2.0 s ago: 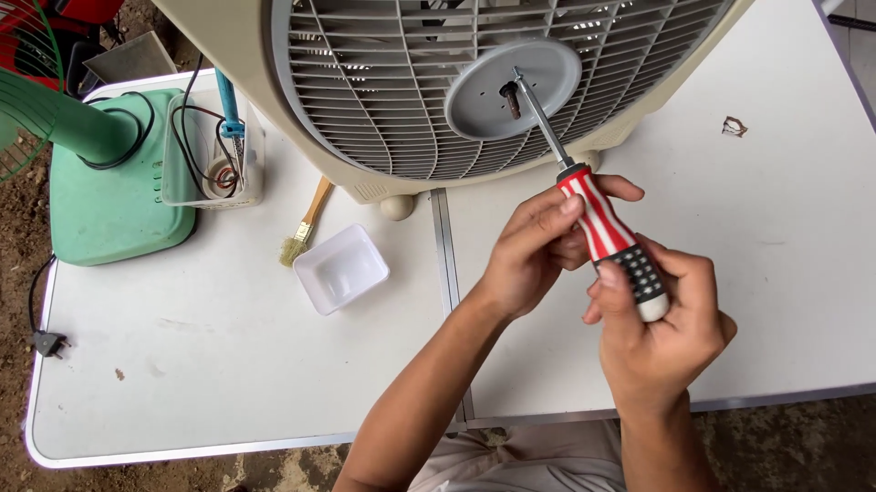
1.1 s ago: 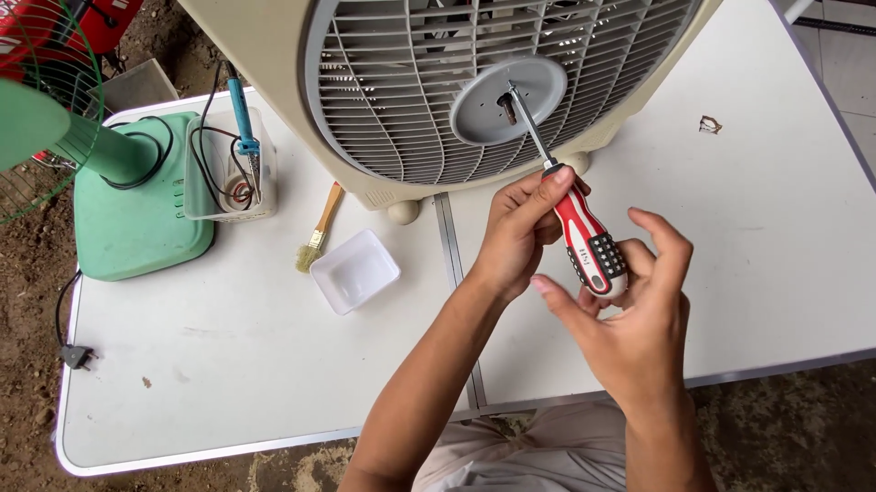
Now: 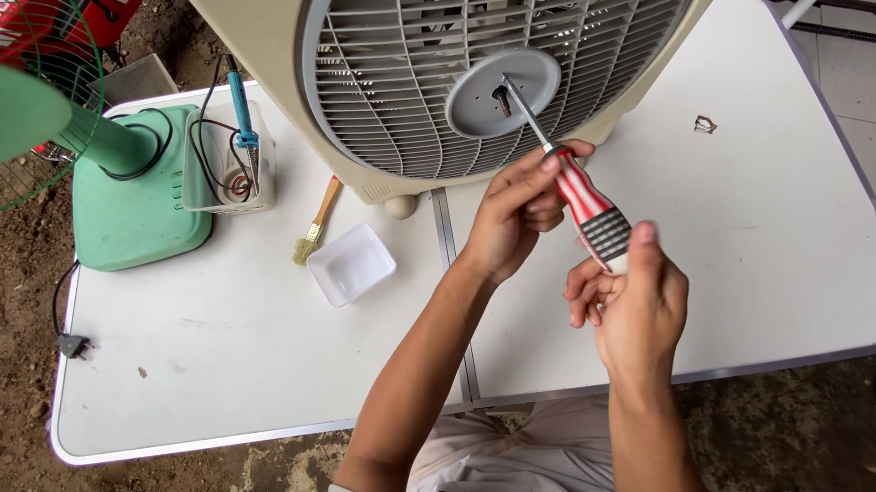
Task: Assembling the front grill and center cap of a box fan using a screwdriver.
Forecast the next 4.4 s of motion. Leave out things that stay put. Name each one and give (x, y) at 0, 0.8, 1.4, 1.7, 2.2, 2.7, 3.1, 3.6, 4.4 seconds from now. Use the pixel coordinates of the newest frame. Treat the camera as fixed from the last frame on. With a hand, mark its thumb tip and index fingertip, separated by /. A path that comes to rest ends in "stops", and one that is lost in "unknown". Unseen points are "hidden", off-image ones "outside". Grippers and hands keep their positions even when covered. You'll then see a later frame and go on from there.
flag-patterned screwdriver: (575, 189) (558, 198) (570, 194) (550, 198) (545, 200) (556, 187) (561, 188) (563, 191) (553, 191)
small metal screw: (505, 78) (500, 79) (502, 79) (500, 76) (500, 77) (517, 73) (521, 77) (521, 83) (515, 93)
left hand: (557, 159)/(584, 155) (557, 152)/(566, 161) (550, 156)/(573, 156) (556, 153)/(557, 167) (551, 156)/(560, 164) (551, 136)/(561, 166) (500, 94)/(524, 116) stops
right hand: (650, 232)/(579, 245) (556, 257)/(582, 235) (619, 218)/(572, 238) (549, 263)/(581, 230) (546, 255)/(567, 228) (574, 232)/(571, 215) (555, 213)/(566, 218) (599, 210)/(553, 218) (580, 204)/(535, 205)

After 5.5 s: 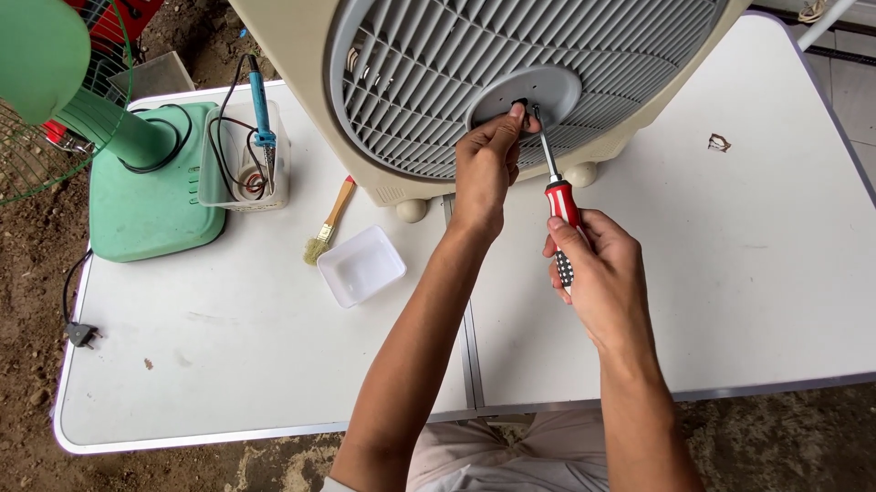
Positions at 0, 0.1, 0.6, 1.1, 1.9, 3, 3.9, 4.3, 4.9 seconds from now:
flag-patterned screwdriver: (561, 205) (562, 204) (573, 266) (597, 303) (583, 300) (560, 237) (547, 212) stops
small metal screw: hidden hidden hidden hidden (510, 220) (507, 124) (504, 97) stops
left hand: (521, 109)/(541, 130) (519, 108)/(539, 131) (501, 147)/(533, 148) (516, 207)/(508, 171) (511, 216)/(508, 178) (503, 131)/(524, 132) (501, 107)/(522, 104) (499, 107)/(521, 102) (496, 104)/(511, 99)
right hand: (556, 219)/(548, 228) (559, 216)/(543, 222) (579, 286)/(552, 283) (595, 332)/(580, 316) (586, 330)/(575, 328) (556, 270)/(556, 234) (540, 237)/(557, 202) (540, 232)/(552, 202) (541, 275)/(568, 229)

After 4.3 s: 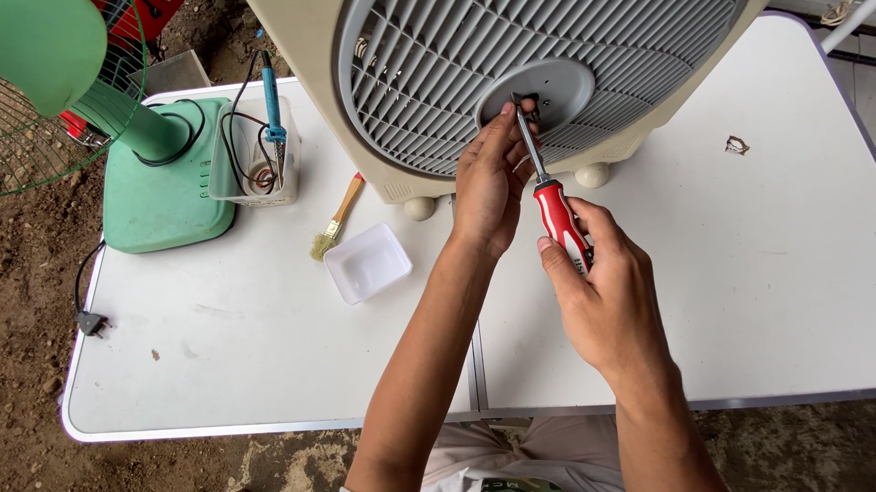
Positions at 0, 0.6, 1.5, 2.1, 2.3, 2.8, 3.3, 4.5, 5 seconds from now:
flag-patterned screwdriver: (556, 210) (554, 212) (556, 202) (542, 198) (548, 202) (558, 195) (563, 193) (553, 204) (561, 196)
left hand: (510, 107)/(532, 102) (507, 104)/(522, 99) (521, 127)/(540, 109) (527, 142)/(548, 132) (532, 144)/(549, 137) (513, 82)/(533, 85) (518, 83)/(527, 85) (520, 97)/(537, 91) (516, 93)/(534, 86)
right hand: (548, 235)/(562, 204) (548, 279)/(578, 232) (598, 236)/(552, 235) (547, 267)/(529, 243) (529, 274)/(579, 244) (563, 251)/(600, 250) (571, 244)/(606, 245) (583, 230)/(538, 243) (602, 235)/(557, 287)

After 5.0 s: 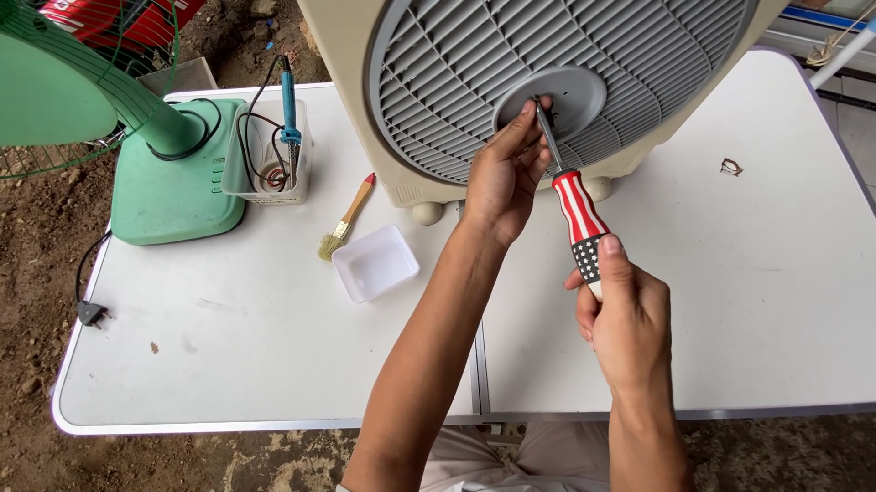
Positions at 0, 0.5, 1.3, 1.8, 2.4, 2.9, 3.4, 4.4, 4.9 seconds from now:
flag-patterned screwdriver: (575, 202) (571, 201) (563, 203) (577, 198) (573, 201) (589, 197) (583, 197) (580, 198) (589, 191)
left hand: (532, 106)/(549, 101) (530, 102)/(542, 98) (534, 100)/(546, 101) (532, 104)/(546, 101) (539, 108)/(549, 103) (541, 108)/(549, 113) (539, 112)/(553, 110) (545, 123)/(553, 117) (553, 114)/(551, 113)
right hand: (614, 240)/(569, 291) (587, 245)/(590, 282) (603, 228)/(546, 264) (596, 233)/(592, 245) (571, 241)/(598, 241) (582, 239)/(630, 228) (588, 264)/(564, 213) (624, 225)/(567, 261) (593, 222)/(617, 223)

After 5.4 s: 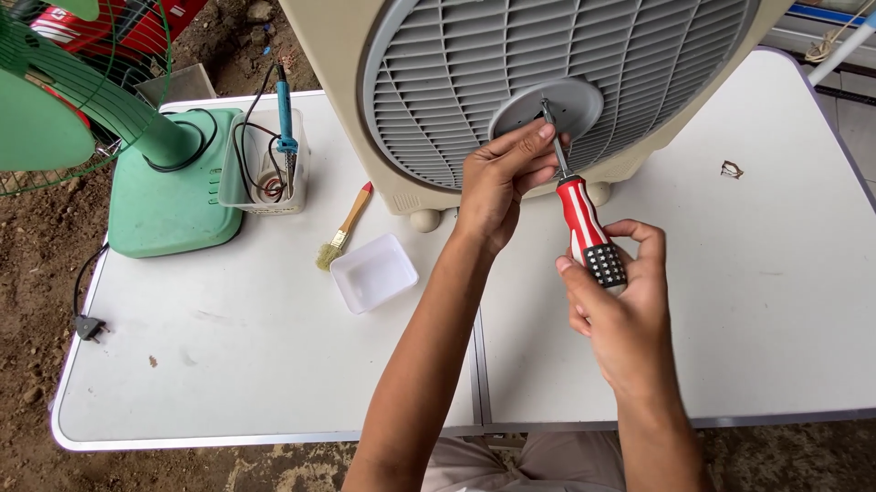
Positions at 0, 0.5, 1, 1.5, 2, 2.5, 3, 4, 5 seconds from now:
flag-patterned screwdriver: (578, 208) (572, 205) (590, 201) (550, 272) (448, 284) (436, 297) (439, 287) (430, 250) (441, 248)
round cream center cap: (271, 187) (271, 187) (271, 187) (271, 187) (269, 189) (268, 191) (267, 192) (358, 200) (548, 140)
small white plastic tray: (374, 273) (374, 273) (374, 273) (374, 273) (374, 273) (374, 273) (372, 282) (383, 295) (383, 295)
small metal screw: (545, 101) (552, 98) (558, 93) (564, 99) (564, 99) (564, 99) (564, 99) (564, 99) hidden
left hand: (554, 128)/(549, 121) (549, 120)/(546, 114) (524, 104)/(517, 174) (540, 168)/(488, 221) (270, 175)/(282, 168) (294, 206)/(266, 174) (287, 184)/(262, 175) (334, 211)/(330, 213) (481, 144)/(452, 112)
right hand: (562, 261)/(602, 231) (578, 254)/(567, 247) (622, 224)/(579, 223) (572, 300)/(550, 304) (471, 309)/(473, 310) (448, 322)/(453, 312) (453, 314)/(458, 303) (451, 269)/(470, 220) (511, 158)/(592, 111)

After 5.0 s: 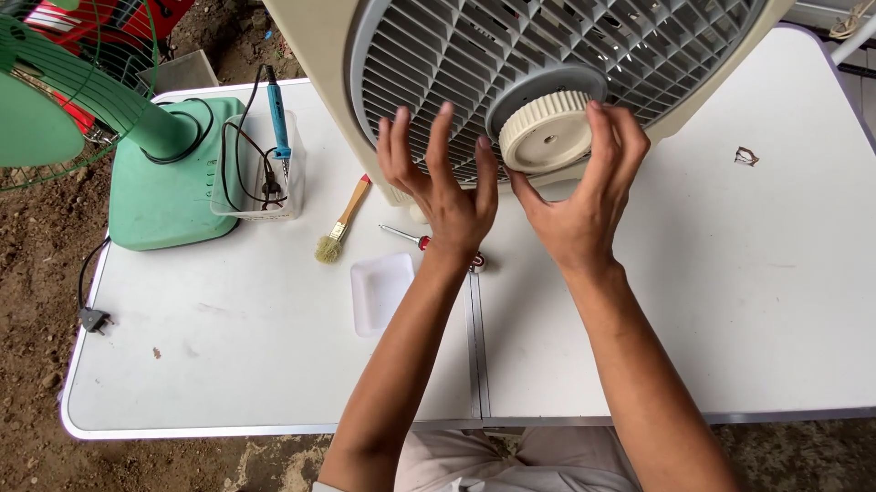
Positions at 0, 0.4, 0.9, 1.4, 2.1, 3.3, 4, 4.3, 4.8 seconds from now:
round cream center cap: (547, 134) (545, 122) (548, 121) (547, 116) stops
left hand: (478, 137)/(447, 105) (485, 133)/(431, 92) (530, 146)/(480, 39) (512, 137)/(476, 36) (507, 132)/(479, 38) (503, 126)/(475, 39) (493, 114)/(474, 43) (472, 98)/(469, 45) (388, 96)/(312, 44)
right hand: (511, 151)/(595, 102) (507, 143)/(594, 93) (521, 170)/(566, 203) (599, 221)/(567, 225) (609, 199)/(618, 133) (609, 214)/(575, 225) (501, 126)/(589, 79) (500, 130)/(592, 87) (495, 129)/(577, 74)

